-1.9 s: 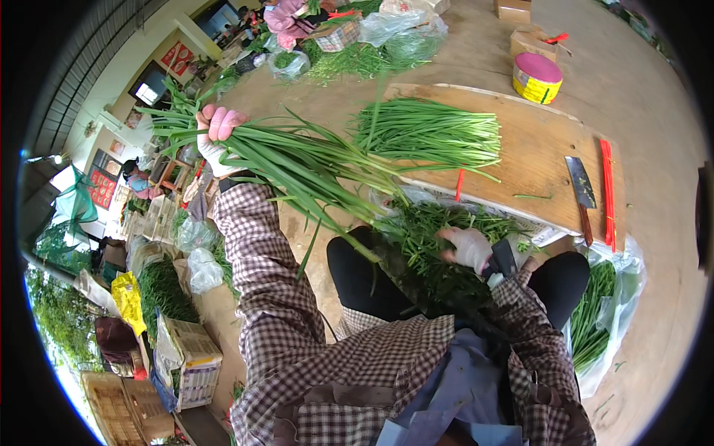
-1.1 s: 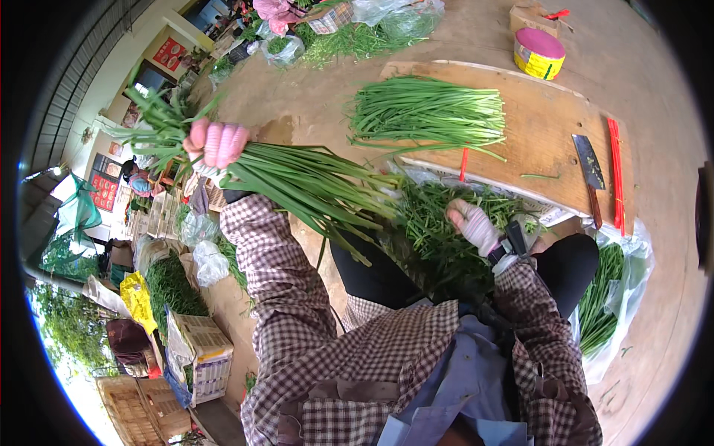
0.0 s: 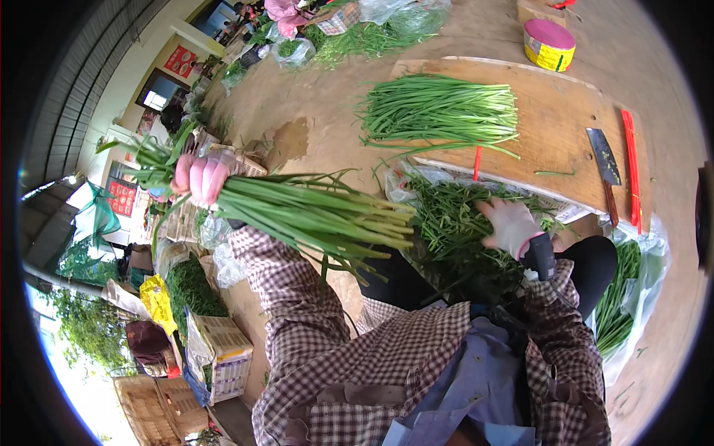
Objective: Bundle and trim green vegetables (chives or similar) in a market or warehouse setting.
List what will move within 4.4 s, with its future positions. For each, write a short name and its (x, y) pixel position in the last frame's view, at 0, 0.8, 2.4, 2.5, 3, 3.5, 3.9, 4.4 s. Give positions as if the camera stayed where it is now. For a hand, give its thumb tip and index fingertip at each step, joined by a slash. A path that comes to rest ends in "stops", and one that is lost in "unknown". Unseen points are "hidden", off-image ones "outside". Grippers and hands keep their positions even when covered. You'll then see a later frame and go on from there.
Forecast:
handful of long green chives: (273, 203) (283, 226) (314, 192) (312, 195) (301, 193) (311, 197) (294, 167) (315, 132)
left hand: (173, 181)/(185, 186) (167, 220)/(185, 221) (210, 157)/(226, 165) (206, 164)/(221, 173) (195, 166)/(210, 174) (210, 165)/(225, 172) (216, 131)/(228, 133) (245, 76)/(248, 81)
right hand: (484, 235)/(480, 203) (427, 219)/(417, 208) (420, 211)/(412, 198) (434, 213)/(432, 209) (434, 208)/(430, 188) (455, 220)/(444, 215) (452, 227)/(452, 209) (446, 211)/(444, 196)

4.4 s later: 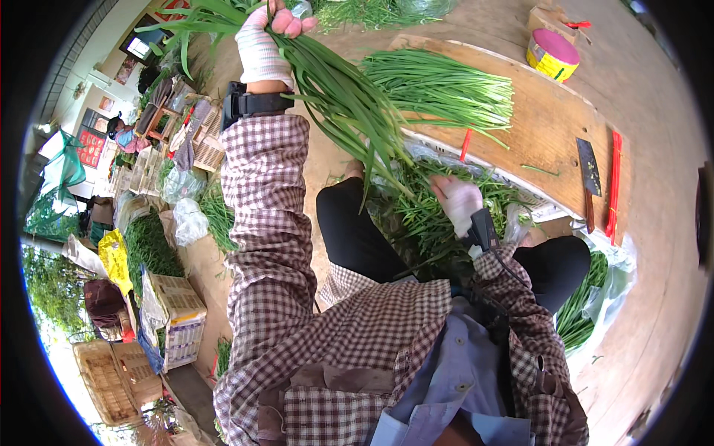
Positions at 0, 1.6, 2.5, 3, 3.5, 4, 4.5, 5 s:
handful of long green chives: (324, 72) (392, 74) (386, 90) (393, 96) (391, 101) (343, 81) (339, 79) (329, 78)
left hand: outside/(267, 5) (360, 3)/(366, 9) (346, 11)/(356, 20) (359, 16)/(364, 22) (355, 23)/(362, 29) (291, 19)/(294, 21) (278, 14)/(285, 17) (263, 18)/(273, 24)
right hand: (432, 183)/(432, 168) (425, 120)/(438, 104) (445, 158)/(447, 147) (433, 147)/(440, 142) (441, 153)/(447, 146) (458, 229)/(460, 219) (421, 144)/(417, 146) (423, 161)/(423, 151)

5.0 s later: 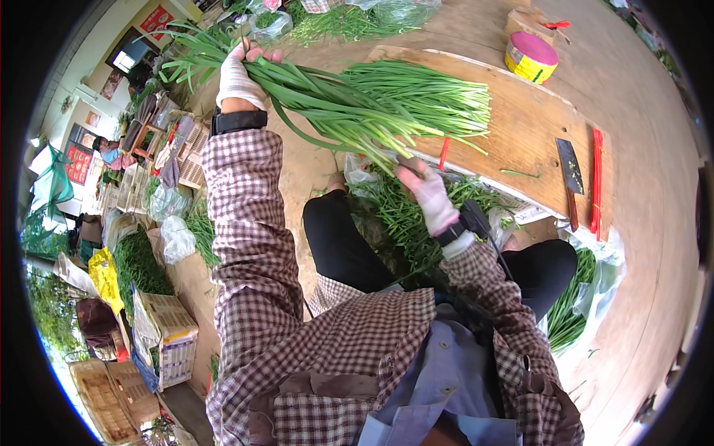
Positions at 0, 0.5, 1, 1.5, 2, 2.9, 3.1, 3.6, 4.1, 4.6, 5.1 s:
handful of long green chives: (307, 95) (303, 102) (297, 107) (276, 158) (409, 134) (497, 32) (482, 32) (595, 106) (466, 55) (361, 59) (402, 83)
left hand: (241, 37)/(251, 43) (233, 44)/(239, 50) (218, 52)/(223, 57) (186, 100)/(201, 109) (434, 57)/(436, 63) (524, 78)/(518, 68) (509, 81)/(505, 76) (531, 139)/(540, 137) (533, 119)/(529, 114) (395, 48)/(404, 49) (331, 81)/(343, 83)
right hand: (402, 172)/(402, 162) (401, 175)/(391, 177) (428, 219)/(425, 204) (403, 201)/(412, 130) (408, 157)/(386, 141) (529, 155)/(538, 145) (489, 193)/(496, 174) (534, 136)/(548, 127) (548, 121)/(564, 93) (459, 97)/(462, 77) (473, 106)/(471, 102)

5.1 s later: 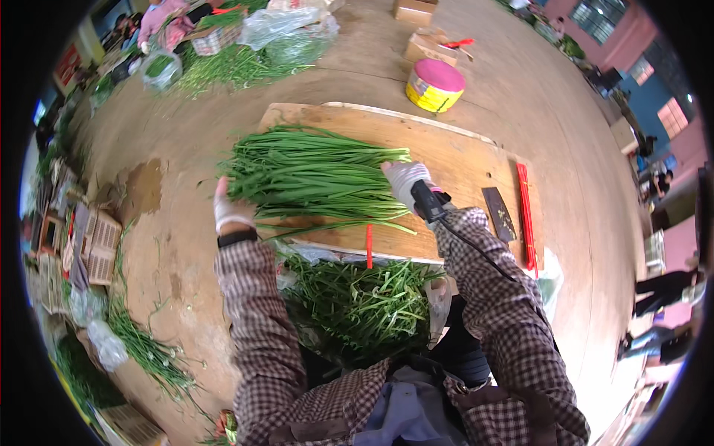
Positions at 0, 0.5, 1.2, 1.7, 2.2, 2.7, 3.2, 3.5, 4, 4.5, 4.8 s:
large bundle of green chives: (315, 184) (315, 184) (315, 184) (315, 184) (315, 184) (317, 182) (307, 176) (306, 178) (304, 182) stops
red tie strip: (369, 245) (369, 245) (369, 245) (369, 245) (369, 245) (367, 253) (369, 188) (368, 193) (364, 191) stops
left hand: (229, 171)/(242, 168) (355, 188)/(356, 167) (357, 195)/(356, 165) (361, 192)/(358, 166) (362, 199)/(357, 166) (356, 220)/(356, 167) (368, 200)/(367, 175) (371, 206)/(368, 170) (367, 207)/(362, 160) (366, 208)/(361, 162) (364, 213)/(364, 165)
right hand: (395, 175)/(392, 170) (421, 194)/(431, 178) (397, 217)/(400, 213) (394, 219)/(387, 213) (404, 206)/(404, 203) (368, 251)/(362, 242) (364, 174)/(368, 171) (365, 143)/(374, 148) (368, 167)/(368, 165) (391, 185)/(383, 164) (382, 216)/(381, 163)

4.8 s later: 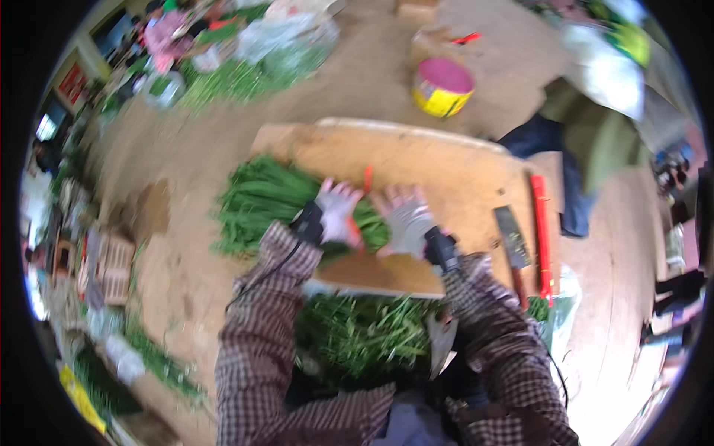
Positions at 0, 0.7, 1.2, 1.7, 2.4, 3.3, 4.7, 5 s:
large bundle of green chives: (296, 206) (300, 207) (302, 212) (313, 220) (326, 222) (324, 223) (323, 233) (319, 218)
red tie strip: (355, 223) (360, 227) (381, 227) (398, 242) (402, 217) (397, 226) (399, 253) (399, 249)
left hand: (359, 245)/(359, 191) (363, 245)/(363, 200) (378, 247)/(376, 202) (406, 254)/(400, 202) (396, 254)/(405, 210) (405, 257)/(401, 209) (399, 258)/(397, 221) (378, 202)/(397, 207)
right hand: (380, 247)/(376, 189) (392, 168)/(398, 159) (378, 176)/(377, 180) (397, 203)/(401, 198) (393, 251)/(399, 242) (404, 235)/(417, 197) (404, 231)/(404, 225) (400, 248)/(400, 236)

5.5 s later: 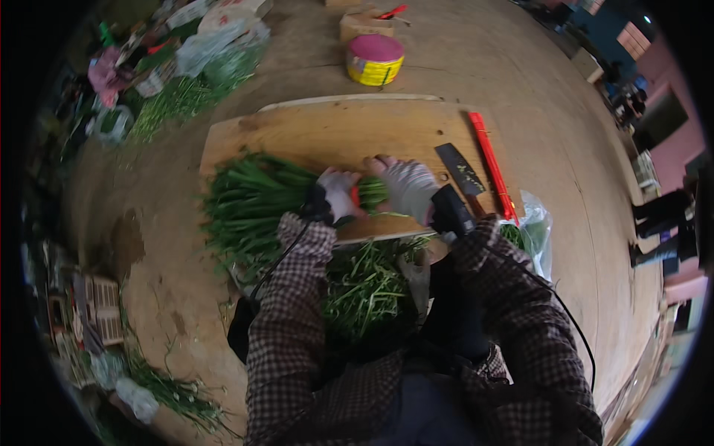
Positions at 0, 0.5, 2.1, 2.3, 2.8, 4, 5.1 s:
large bundle of green chives: (284, 203) (283, 203) (242, 248) (182, 263) (99, 166) (285, 207) (291, 212)
red tie strip: (355, 196) hidden (238, 327) (312, 234) (146, 187) (347, 177) (370, 199)
left hand: (365, 209)/(356, 173) (372, 215)/(370, 188) (239, 199)/(296, 188) (172, 195)/(205, 150) (143, 263)/(177, 195) (291, 206)/(315, 181) (324, 213)/(333, 204)
right hand: (379, 205)/(369, 162) (375, 203)/(380, 186) (300, 316)/(322, 287) (297, 202)/(320, 197) (158, 149)/(188, 126) (358, 204)/(360, 174) (320, 183)/(333, 165)

